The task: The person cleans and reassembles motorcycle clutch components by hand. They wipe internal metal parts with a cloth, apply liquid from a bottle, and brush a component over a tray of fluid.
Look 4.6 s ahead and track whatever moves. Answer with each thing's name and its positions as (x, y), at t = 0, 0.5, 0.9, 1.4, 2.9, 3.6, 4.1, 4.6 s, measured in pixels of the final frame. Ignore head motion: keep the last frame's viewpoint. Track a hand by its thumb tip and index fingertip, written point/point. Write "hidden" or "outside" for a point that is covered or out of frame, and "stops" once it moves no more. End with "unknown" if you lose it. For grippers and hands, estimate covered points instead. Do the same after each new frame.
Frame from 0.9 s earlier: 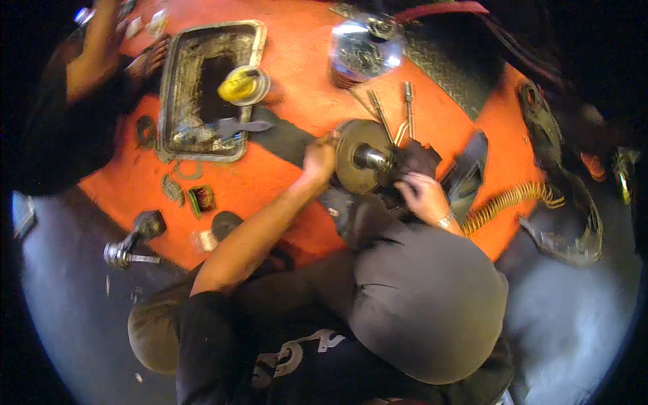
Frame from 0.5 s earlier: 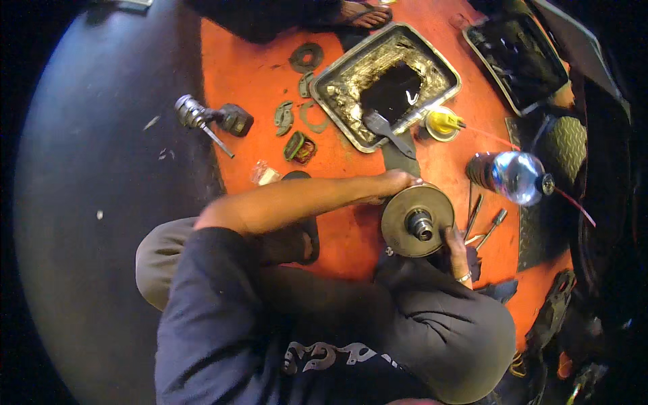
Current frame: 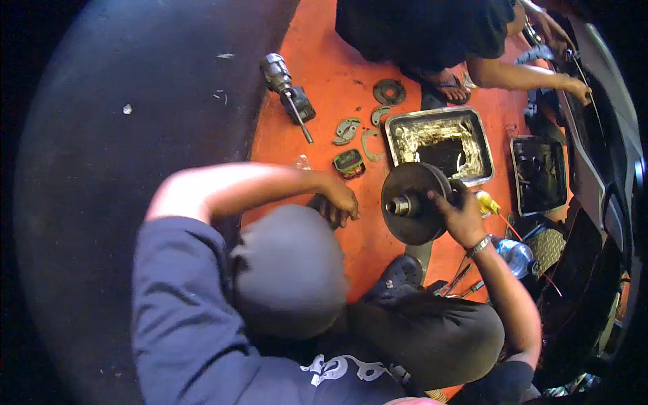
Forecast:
round metal clutch pulley: (414, 204) (340, 97) (337, 94) (328, 90) stops
cordless impact wrench: (285, 89) (285, 89) (281, 79) (268, 85) stops
spray can with yellow cap: (484, 204) (484, 204) (484, 204) (484, 204) (511, 230) (496, 263) (456, 243) (454, 239)
metal cleaning tray with brush: (439, 147) (439, 147) (439, 147) (439, 147) (462, 168) (471, 173) stops
left hand: (355, 217)/(348, 218) (269, 109)/(262, 103) (289, 83)/(278, 49) (294, 103)/(300, 71) (409, 172)/(419, 160) (441, 208)/(443, 201) (378, 151)/(390, 130) (348, 145)/(351, 121)
right hand: (425, 194)/(435, 185) (362, 96)/(367, 104) (351, 98)/(354, 106) (346, 124)/(351, 117) (489, 223)/(508, 240) (479, 276)/(503, 290) (444, 247)/(461, 266) (351, 174)/(371, 180)

